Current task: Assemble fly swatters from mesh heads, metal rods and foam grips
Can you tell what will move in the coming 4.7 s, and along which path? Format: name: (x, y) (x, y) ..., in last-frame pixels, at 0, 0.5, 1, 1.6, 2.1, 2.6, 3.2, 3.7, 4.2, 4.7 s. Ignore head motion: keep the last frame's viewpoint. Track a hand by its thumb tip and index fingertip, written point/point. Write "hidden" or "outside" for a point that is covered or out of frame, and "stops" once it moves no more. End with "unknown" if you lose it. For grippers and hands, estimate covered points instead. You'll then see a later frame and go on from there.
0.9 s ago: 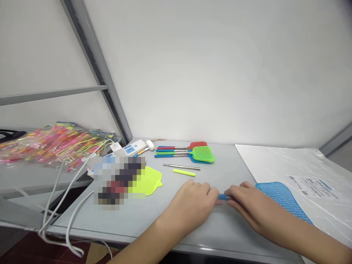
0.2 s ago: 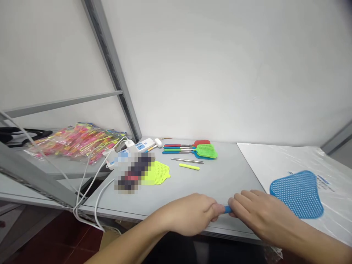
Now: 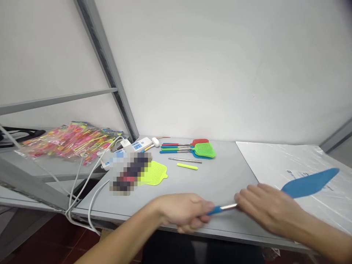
blue foam grip: (210, 212) (194, 159) (191, 164) (191, 161) (191, 162) (191, 162) (188, 163) stops
blue mesh swatter head: (309, 183) (280, 167) (251, 167) (251, 168) (246, 167) (246, 169) (249, 166) (234, 181) (233, 183) (232, 173)
silver metal rod: (234, 206) (229, 173) (214, 177) (213, 180) (212, 179) (211, 180) (215, 176) (169, 196) (164, 221) hidden
left hand: (209, 199)/(196, 216) (194, 156)/(195, 157) (188, 163)/(189, 164) (191, 167)/(192, 160) (191, 165)/(192, 158) (192, 163)/(193, 159) (202, 180)/(202, 183) (205, 190)/(207, 193) (211, 199)/(209, 203) (215, 188)/(211, 195)
right hand: (251, 198)/(248, 199) (230, 174)/(233, 176) (215, 176)/(219, 180) (214, 178)/(218, 181) (211, 180)/(217, 181) (211, 181)/(216, 181) (224, 173)/(219, 171) (229, 192)/(217, 183) (235, 201)/(219, 191) (236, 189)/(221, 182)

